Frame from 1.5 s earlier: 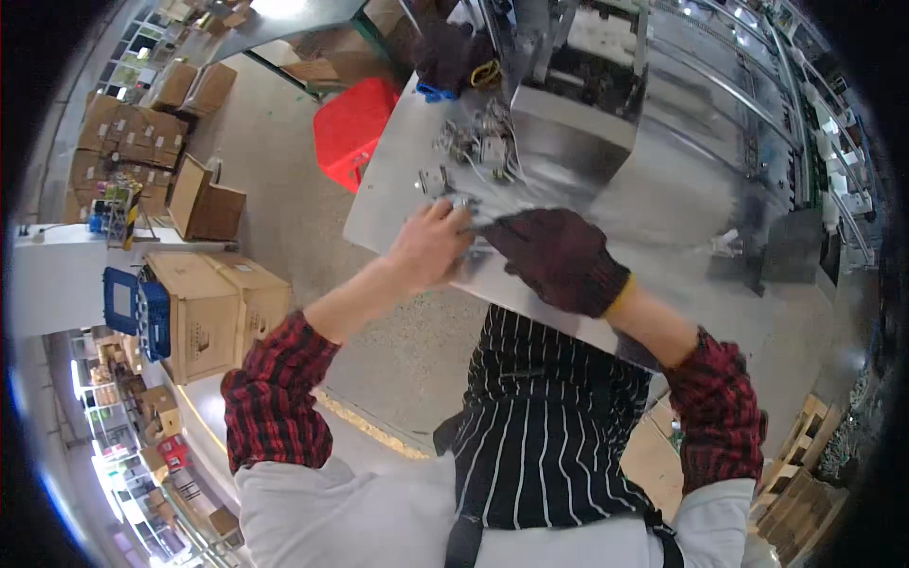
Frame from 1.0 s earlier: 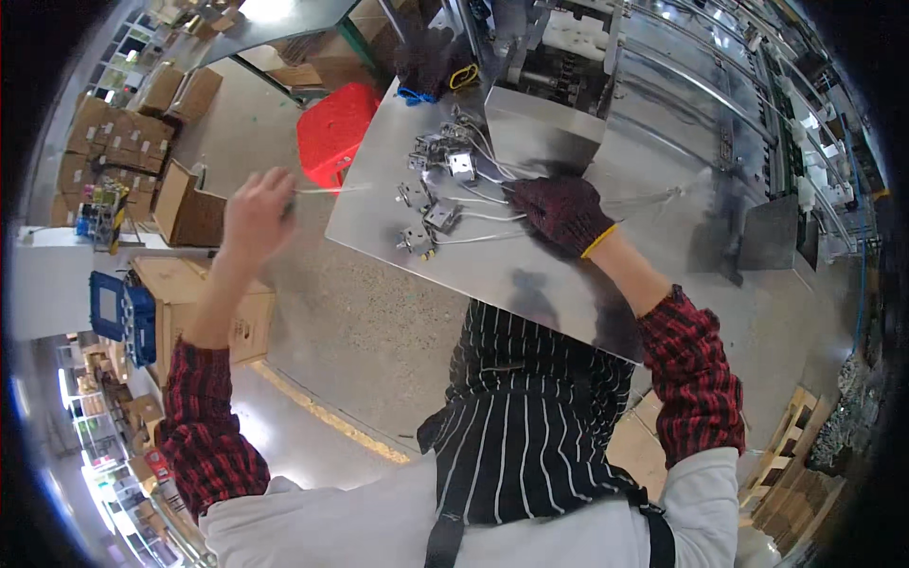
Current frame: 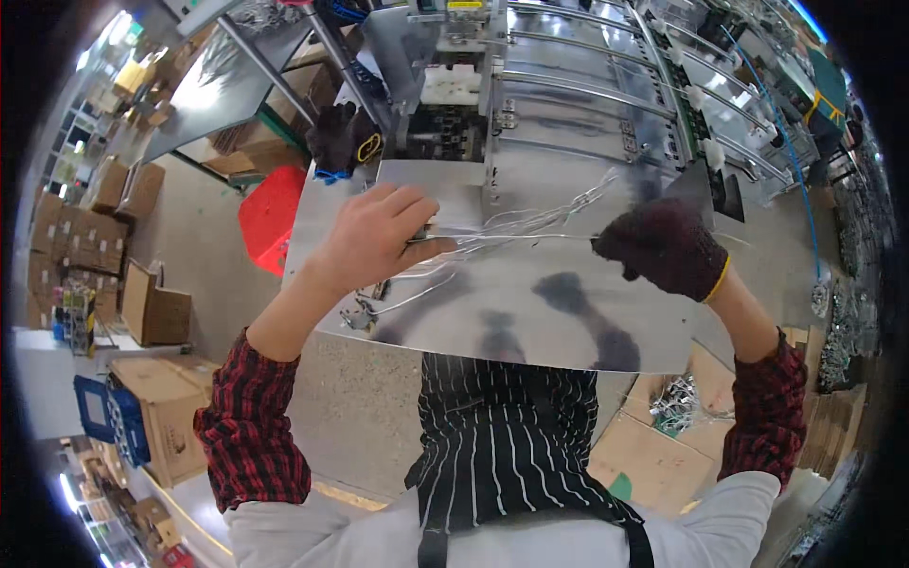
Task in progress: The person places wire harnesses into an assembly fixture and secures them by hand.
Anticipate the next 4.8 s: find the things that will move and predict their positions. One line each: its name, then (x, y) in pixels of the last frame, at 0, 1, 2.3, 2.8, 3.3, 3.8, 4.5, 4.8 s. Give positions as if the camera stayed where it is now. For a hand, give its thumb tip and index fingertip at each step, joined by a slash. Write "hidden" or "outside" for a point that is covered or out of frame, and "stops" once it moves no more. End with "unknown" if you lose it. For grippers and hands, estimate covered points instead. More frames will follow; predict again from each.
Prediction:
metal switch with long silver wire: (419, 231) (451, 84) (454, 75) (446, 90) hidden hidden hidden hidden
metal switch with long silver wire: (358, 318) (358, 318) (358, 318) (358, 318) (357, 316) (285, 339) (86, 353) (116, 240)
left hand: (437, 252)/(426, 211) (457, 106)/(463, 83) (432, 113)/(455, 96) (415, 112)/(439, 92) (345, 309)/(347, 296) (287, 343)/(282, 337) (94, 343)/(76, 351) (160, 193)/(125, 201)
right hand: (614, 252)/(603, 240) (611, 123)/(606, 112) (737, 183)/(728, 174) (546, 129)/(527, 111) (531, 235)/(514, 198) (506, 259)/(521, 238) (518, 217)/(499, 173) (322, 202)/(307, 141)

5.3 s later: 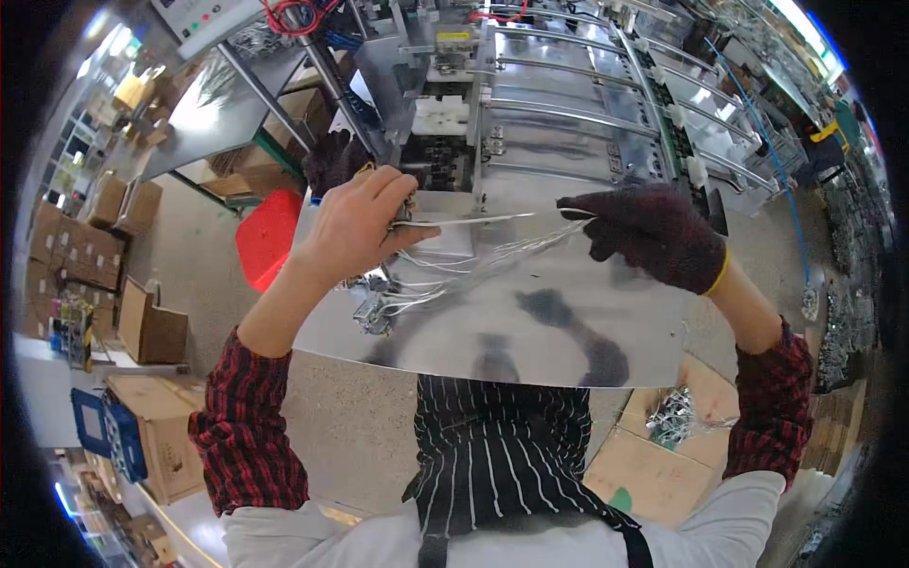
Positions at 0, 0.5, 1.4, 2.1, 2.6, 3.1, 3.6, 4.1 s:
metal switch with long silver wire: (398, 213) (383, 159) (432, 107) (452, 112) (455, 107) (437, 119) hidden hidden
metal switch with long silver wire: hidden (343, 285) (343, 285) (343, 285) (343, 285) (343, 285) (343, 285) (324, 297)
left hand: (422, 235)/(414, 182) (405, 193)/(390, 147) (439, 127)/(442, 95) (440, 132)/(428, 117) (434, 129)/(427, 111) (416, 138)/(428, 122) (346, 230)/(353, 220) (330, 304)/(311, 295)
right hand: (600, 236)/(576, 216) (597, 184)/(558, 171) (597, 136)/(583, 135) (678, 162)/(664, 152) (720, 194)/(713, 181) (565, 145)/(557, 121) (528, 219)/(510, 190) (496, 280)/(506, 256)

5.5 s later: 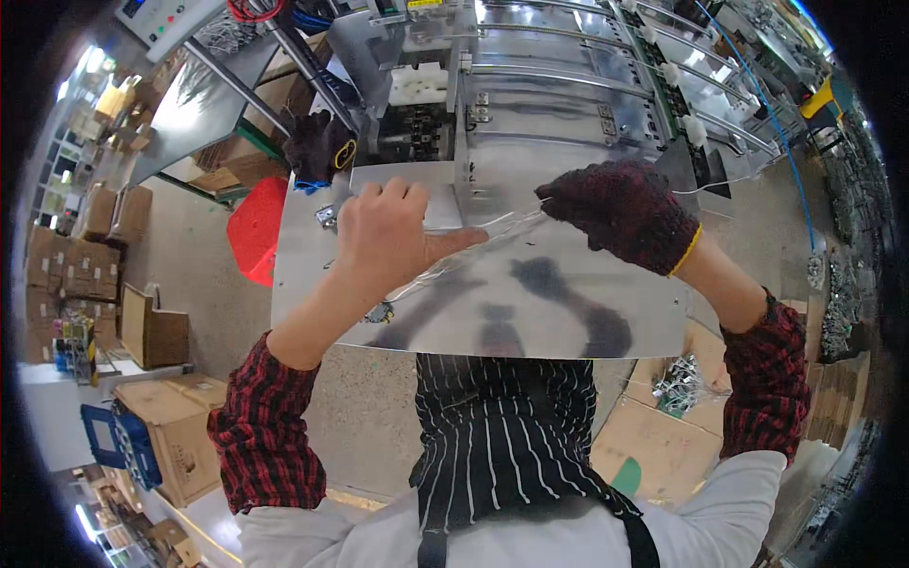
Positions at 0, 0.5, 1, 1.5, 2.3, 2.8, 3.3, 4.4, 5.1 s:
metal switch with long silver wire: (412, 230) (414, 203) (382, 132) (377, 85) (406, 84) (418, 87) (428, 79) (419, 83) hidden
metal switch with long silver wire: hidden hidden (337, 270) (337, 270) (337, 270) (337, 270) (337, 270) (337, 270) (359, 268)
left hand: (474, 243)/(413, 213) (474, 224)/(406, 192) (400, 152)/(405, 108) (390, 103)/(405, 69) (401, 95)/(420, 76) (407, 102)/(419, 89) (432, 100)/(417, 88) (400, 107)/(416, 87) (370, 268)/(369, 252)
right hand: (570, 211)/(548, 196) (589, 220)/(556, 210) (556, 139)/(539, 125) (549, 100)/(541, 90) (555, 95)/(543, 81) (553, 106)/(536, 95) (667, 121)/(666, 109) (500, 113)/(487, 96) (488, 260)/(475, 221)

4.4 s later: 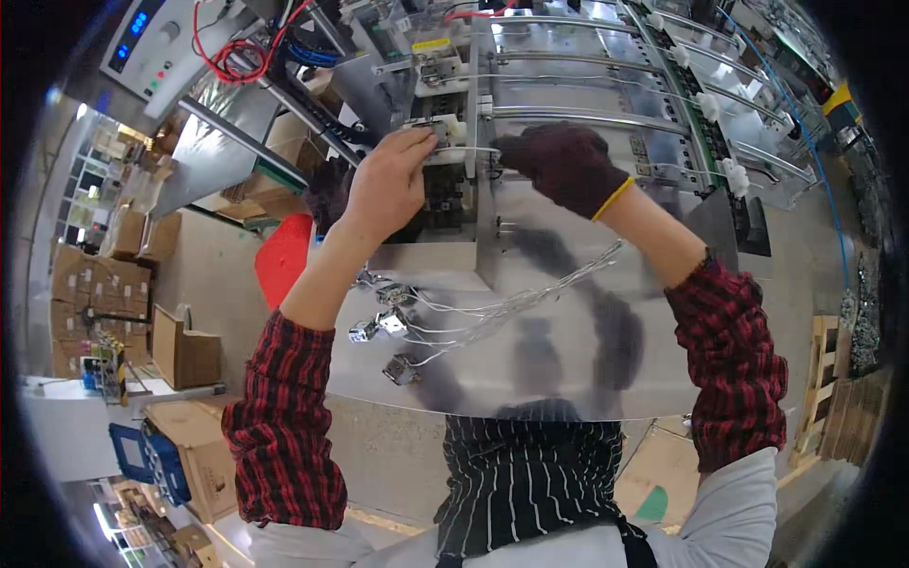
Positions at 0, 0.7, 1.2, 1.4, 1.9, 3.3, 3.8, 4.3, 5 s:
metal switch with long silver wire: (430, 136) hidden hidden hidden hidden hidden (427, 77) stops
metal switch with long silver wire: (362, 332) (381, 328) (258, 320) (172, 360) (274, 291) (437, 306) (433, 262) (423, 136) (427, 145)
left hand: (412, 165)/(428, 142) (393, 327)/(391, 310) (260, 327)/(256, 320) (177, 360)/(165, 352) (315, 258)/(267, 237) (471, 320)/(458, 277) (454, 269)/(445, 238) (429, 148)/(430, 123) (429, 157)/(420, 136)
right hand: (520, 165)/(506, 146) (512, 322)/(498, 282) (515, 304)/(522, 282) (507, 305)/(501, 280) (425, 294)/(410, 256) (596, 327)/(575, 300) (580, 290)/(565, 279) (549, 150)/(558, 155) (529, 159)/(526, 153)

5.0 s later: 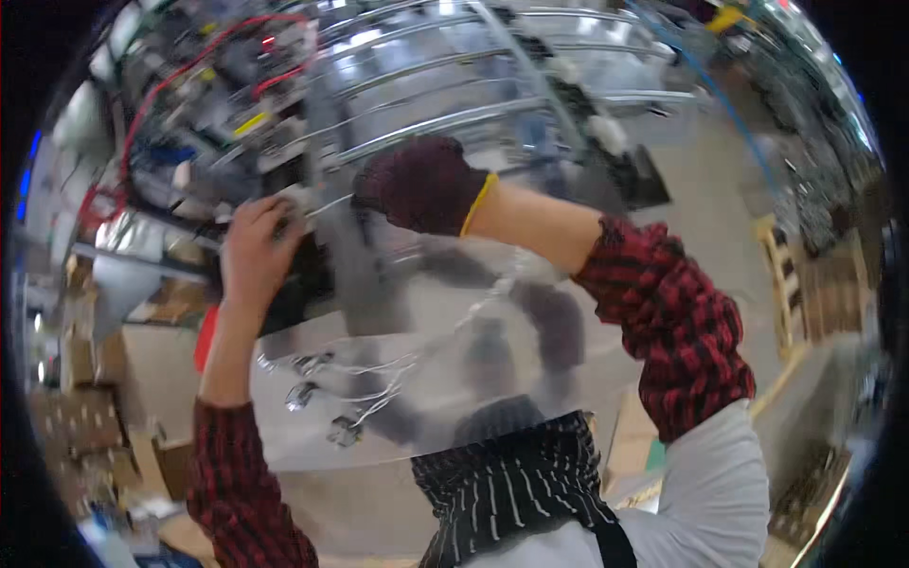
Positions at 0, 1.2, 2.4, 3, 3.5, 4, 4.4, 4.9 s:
metal switch with long silver wire: (288, 217) (289, 215) hidden hidden hidden hidden hidden (280, 138)
metal switch with long silver wire: (345, 430) (345, 430) (205, 510) (96, 460) (189, 431) (302, 398) (323, 370) (297, 296)
left hand: (299, 224)/(285, 206) (274, 245)/(285, 218) (210, 503)/(202, 502) (101, 478)/(86, 477) (188, 409)/(165, 412) (349, 393)/(302, 366) (370, 370)/(321, 355) (321, 310)/(301, 271)
right hand: (393, 194)/(390, 189) (416, 193)/(393, 175) (437, 339)/(417, 316) (304, 452)/(300, 439) (355, 404)/(337, 377) (485, 357)/(436, 348) (437, 348)/(427, 324) (479, 259)/(447, 261)

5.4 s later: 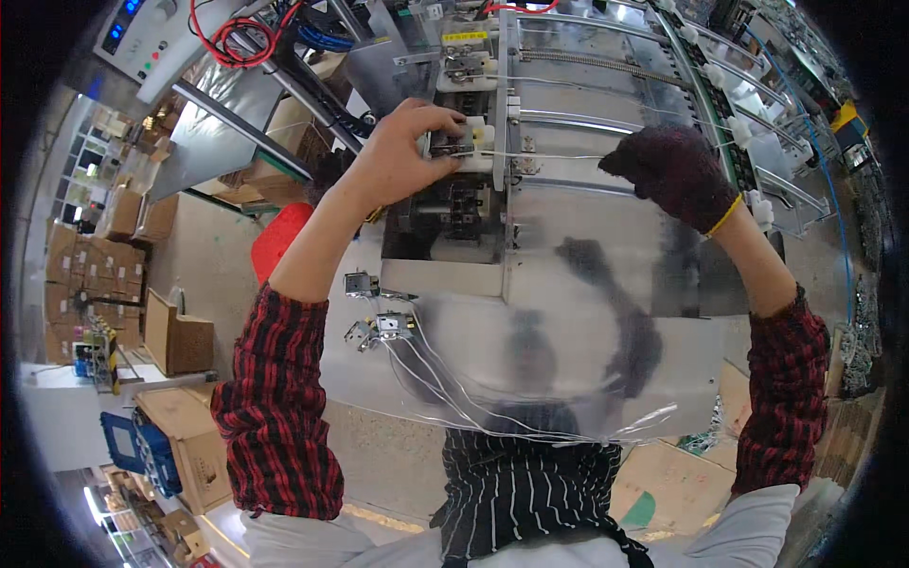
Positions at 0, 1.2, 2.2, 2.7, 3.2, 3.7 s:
metal switch with long silver wire: (447, 145) (458, 135) (448, 139) (462, 135) (459, 125) hidden
bunch of wired metal switches: (376, 315) (376, 315) (376, 315) (376, 315) (382, 306) (395, 297)
left hand: (450, 160)/(455, 130) (416, 172)/(470, 146) (423, 168)/(457, 142) (431, 167)/(466, 142) (358, 331)/(362, 311) (414, 334)/(390, 317)
right hand: (624, 173)/(613, 167) (767, 206)/(763, 198) (551, 179)/(541, 139) (541, 172)/(528, 138) (544, 393)/(532, 365) (504, 361)/(493, 325)

